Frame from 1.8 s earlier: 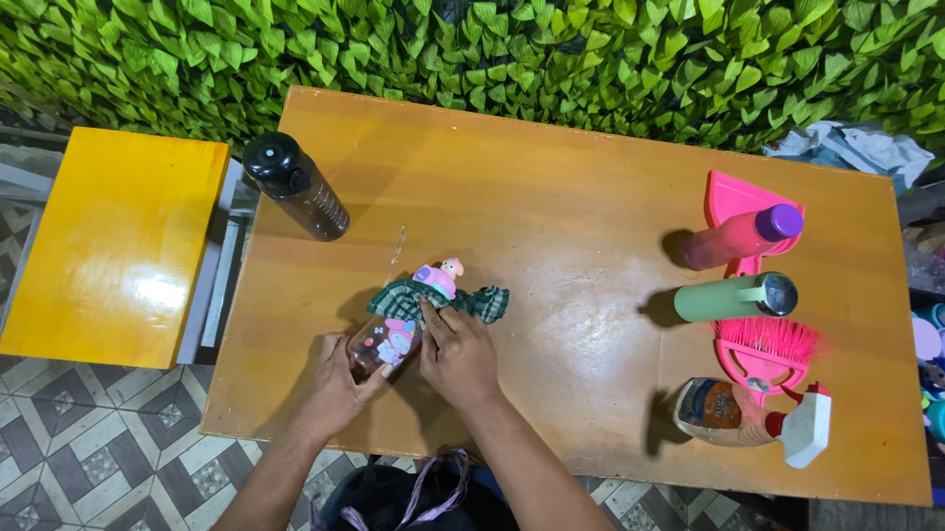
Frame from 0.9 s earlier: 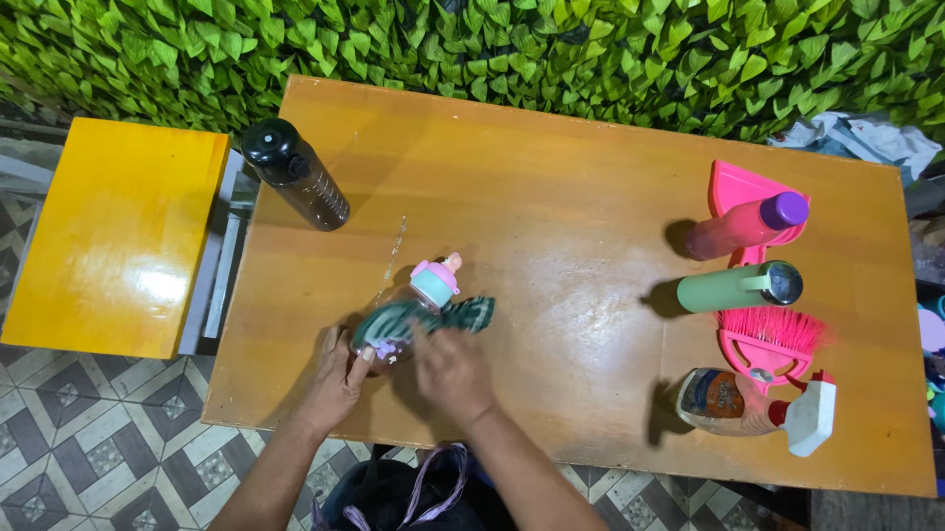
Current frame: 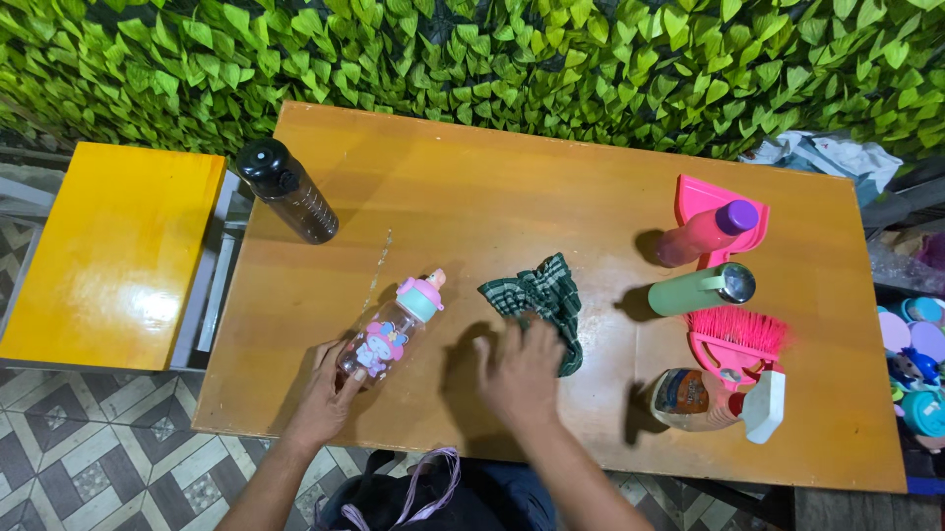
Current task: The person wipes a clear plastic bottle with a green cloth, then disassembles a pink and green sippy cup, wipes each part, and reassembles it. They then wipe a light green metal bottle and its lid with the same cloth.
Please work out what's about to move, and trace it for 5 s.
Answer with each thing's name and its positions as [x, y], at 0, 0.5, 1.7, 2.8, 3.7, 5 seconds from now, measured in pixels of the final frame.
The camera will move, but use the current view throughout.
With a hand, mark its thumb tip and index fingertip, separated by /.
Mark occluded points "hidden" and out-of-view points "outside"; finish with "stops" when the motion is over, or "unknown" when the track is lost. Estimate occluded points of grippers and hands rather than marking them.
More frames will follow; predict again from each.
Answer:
clear plastic bottle with pink lid: [391, 329] [404, 298] [348, 206] [357, 201] stops
light green metal bottle: [690, 292] [690, 292] [690, 292] [690, 292] [682, 289] [432, 366]
steel lid with green loop: [734, 282] [734, 282] [734, 282] [734, 282] [727, 280] [499, 332]
left hand: [364, 371]/[351, 341] [374, 381]/[349, 338] [373, 384]/[355, 339] [377, 382]/[357, 340] [381, 381]/[365, 342] [401, 370]/[397, 375]
right hand: [482, 344]/[508, 321] [382, 323]/[434, 286] [342, 234]/[382, 191] [462, 358]/[474, 328] [690, 284]/[747, 267] [491, 319]/[487, 326]

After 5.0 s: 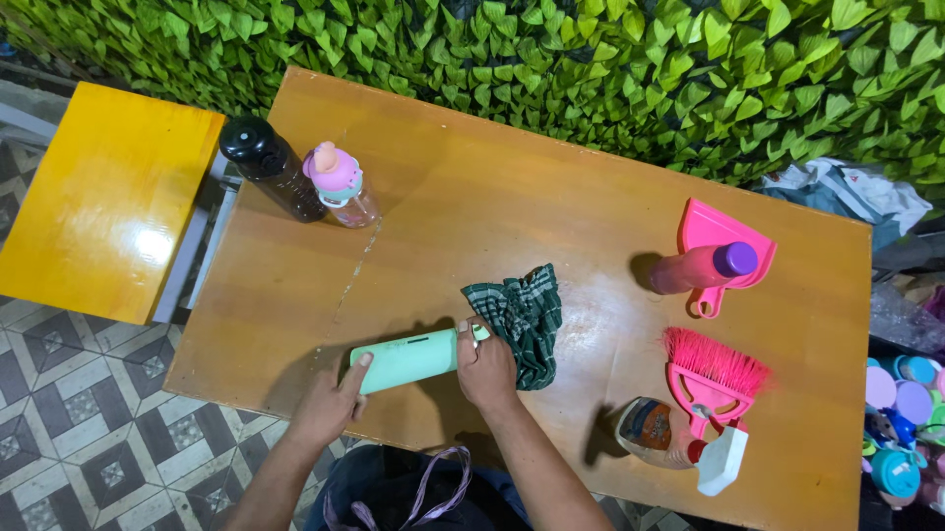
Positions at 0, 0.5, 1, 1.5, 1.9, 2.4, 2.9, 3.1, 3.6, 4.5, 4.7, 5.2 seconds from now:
light green metal bottle: [406, 360] [407, 362] [402, 364] [402, 378] [347, 378] [362, 361] [378, 345] [381, 350] [387, 361] [389, 369] stops
steel lid with green loop: [475, 338] [475, 341] [472, 344] [470, 348] [489, 315] [498, 278] stops
spray bottle with white trigger head: [672, 440] [672, 440] [672, 440] [672, 440] [672, 440] [672, 440] [672, 440] [672, 440] [682, 442] [483, 444] [468, 437] [655, 424]
left hand: [371, 362]/[370, 364] [373, 363]/[376, 368] [379, 389]/[367, 358] [364, 369]/[374, 386] [313, 400]/[343, 397] [349, 389]/[370, 385] [368, 373]/[389, 362] [377, 377]/[395, 364] [370, 369]/[401, 368] [370, 374]/[402, 374] [372, 373]/[401, 374] [368, 363]/[405, 370]
right hand: [468, 325]/[465, 330] [463, 329]/[462, 334] [460, 332]/[460, 331] [455, 338]/[457, 335] [474, 316]/[493, 297] [481, 294]/[504, 252] [476, 311]/[507, 264] [489, 393]/[498, 367] [648, 459]/[716, 443] [461, 452]/[454, 423] [447, 450]/[448, 419] [661, 416]/[668, 384]

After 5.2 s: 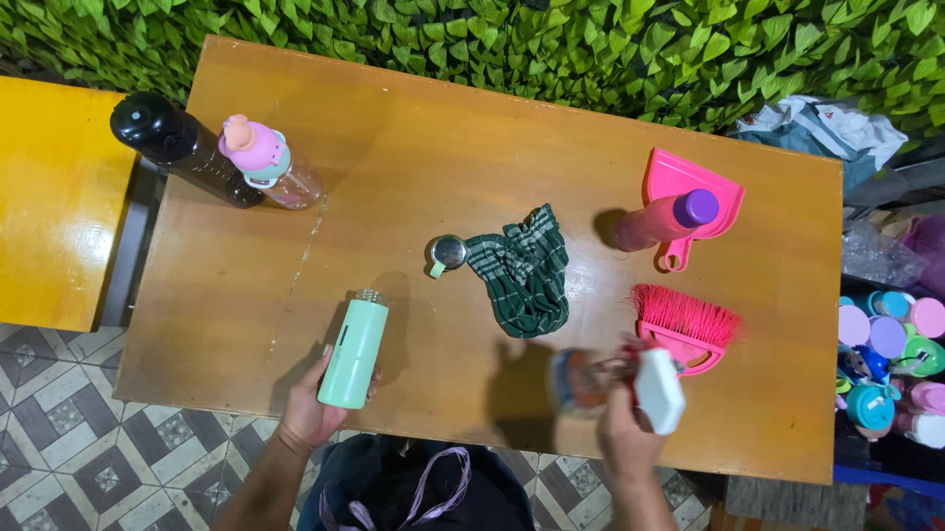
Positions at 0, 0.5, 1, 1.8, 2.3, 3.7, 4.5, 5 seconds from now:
green checked cloth: [524, 273] [524, 273] [524, 273] [543, 272] [563, 334] [396, 309] [339, 331] [411, 287]
light green metal bottle: [353, 351] [343, 345] [317, 345] [357, 335] [362, 341] [349, 342] [360, 321] [362, 329]
steel lid with green loop: [449, 252] [449, 252] [449, 252] [471, 257] [495, 288] stops
spray bottle with white trigger head: [610, 383] [656, 377] [651, 395] stops
left hand: [327, 346]/[369, 349] [311, 353]/[345, 351] [310, 377]/[289, 349] [338, 375]/[307, 329] [343, 375]/[319, 335] [345, 381]/[314, 336] [334, 376]/[315, 332] [346, 377]/[314, 333]
right hand: [622, 374]/[628, 341] [663, 360]/[675, 354] [614, 413]/[676, 404] [521, 298]/[545, 282] [558, 353]/[584, 349] [380, 324]/[385, 307] [331, 367]/[330, 351] [407, 296]/[410, 281]

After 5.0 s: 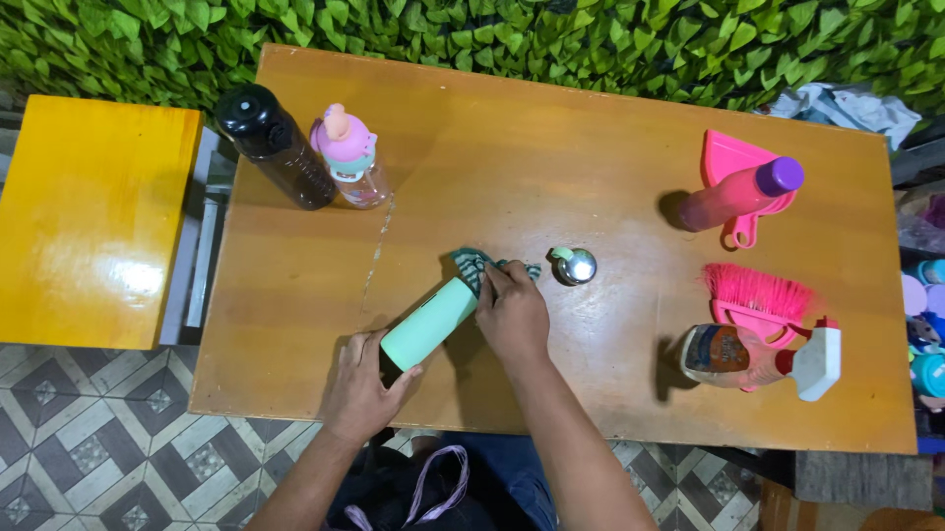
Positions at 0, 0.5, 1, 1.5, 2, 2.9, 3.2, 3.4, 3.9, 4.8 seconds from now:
green checked cloth: [490, 270] [428, 321] [459, 294] [469, 280] [424, 316] [462, 267] [460, 290] [419, 318] [416, 324] [431, 305]
right hand: [484, 280]/[484, 266] [404, 347]/[406, 331] [441, 324]/[441, 314] [457, 293]/[460, 287] [404, 343]/[404, 335] [446, 276]/[448, 272] [439, 313]/[436, 300] [399, 355]/[392, 338] [396, 347]/[396, 337] [412, 335]/[406, 326]

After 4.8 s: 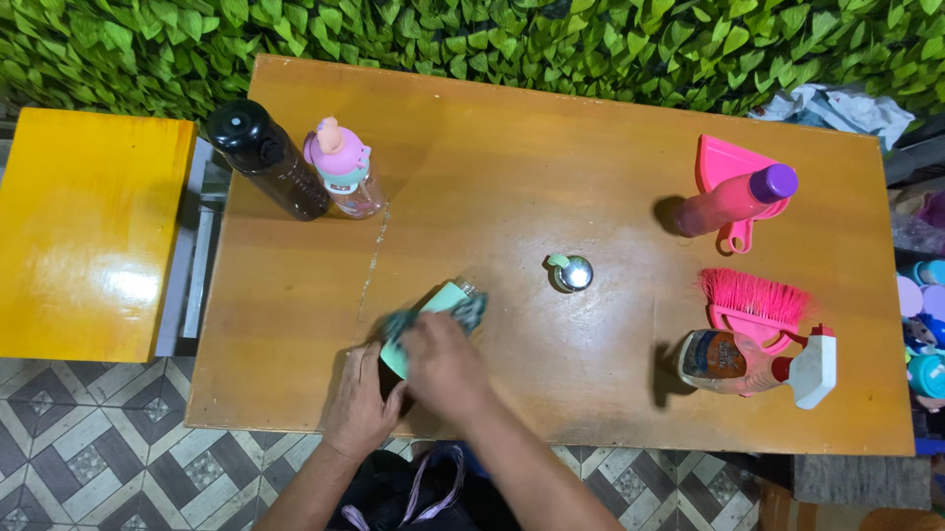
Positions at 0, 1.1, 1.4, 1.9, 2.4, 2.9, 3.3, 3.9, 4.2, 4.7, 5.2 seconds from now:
green checked cloth: [436, 316] [464, 290] [444, 315] [454, 310] [470, 291] [468, 288] [462, 296] [423, 328] [460, 287] [457, 291] [463, 286]
right hand: [417, 347]/[410, 337] [447, 309]/[445, 298] [432, 350]/[423, 339] [433, 339]/[430, 330] [454, 311]/[454, 303] [454, 314]/[450, 302] [440, 316]/[443, 312] [406, 371]/[396, 346] [444, 310]/[441, 301] [438, 306]/[443, 307] [442, 305]/[442, 298]

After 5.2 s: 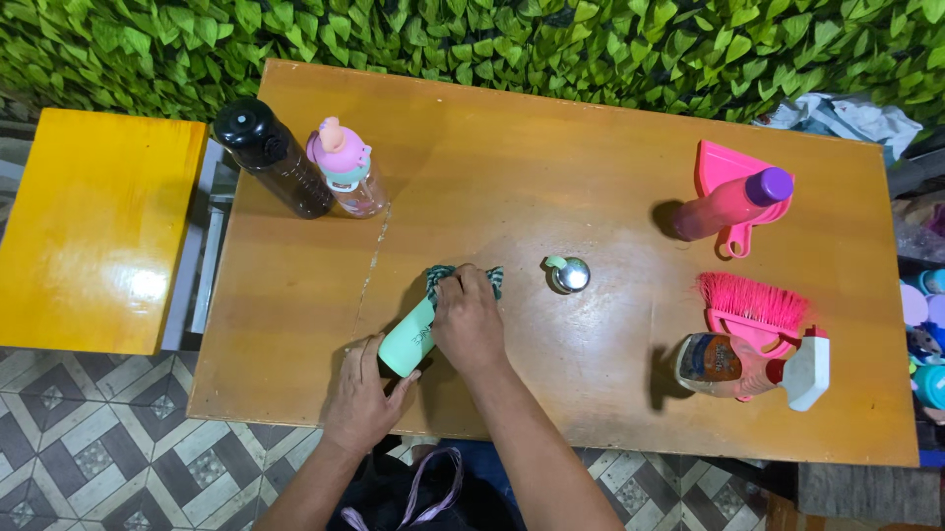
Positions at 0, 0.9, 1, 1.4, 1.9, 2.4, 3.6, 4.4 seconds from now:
green checked cloth: [462, 280] [440, 309] [463, 279] [468, 274] [460, 282] [461, 281] [453, 285] [448, 287]
right hand: [441, 299]/[441, 292] [423, 344]/[417, 332] [447, 299]/[446, 296] [457, 291]/[454, 287] [441, 304]/[441, 290] [442, 296]/[442, 296] [434, 310]/[433, 305] [432, 315]/[429, 305]

